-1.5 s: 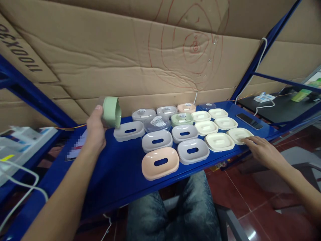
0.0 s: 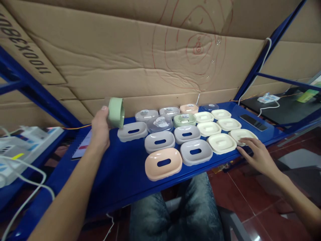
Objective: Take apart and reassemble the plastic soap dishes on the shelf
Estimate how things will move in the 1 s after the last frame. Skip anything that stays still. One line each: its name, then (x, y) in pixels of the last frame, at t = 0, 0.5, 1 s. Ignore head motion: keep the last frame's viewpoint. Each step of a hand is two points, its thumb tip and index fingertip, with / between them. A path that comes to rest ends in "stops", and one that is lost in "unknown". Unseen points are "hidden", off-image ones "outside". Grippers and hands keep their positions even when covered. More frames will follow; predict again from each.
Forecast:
green soap dish with clear lid: hidden (121, 112) (141, 120)
right hand: (238, 148)/(237, 142) (240, 147)/(238, 141) (177, 142)/(179, 116)

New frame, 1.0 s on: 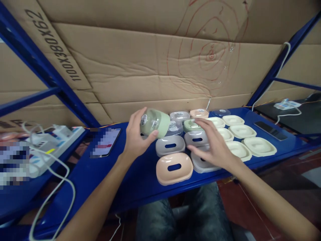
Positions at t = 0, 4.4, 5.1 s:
green soap dish with clear lid: (155, 123) (236, 127) (179, 157)
left hand: (158, 130)/(148, 108) (173, 134)/(174, 114) (177, 180)/(175, 134)
right hand: (189, 147)/(192, 121) (234, 136)/(245, 114) (184, 179)/(182, 134)

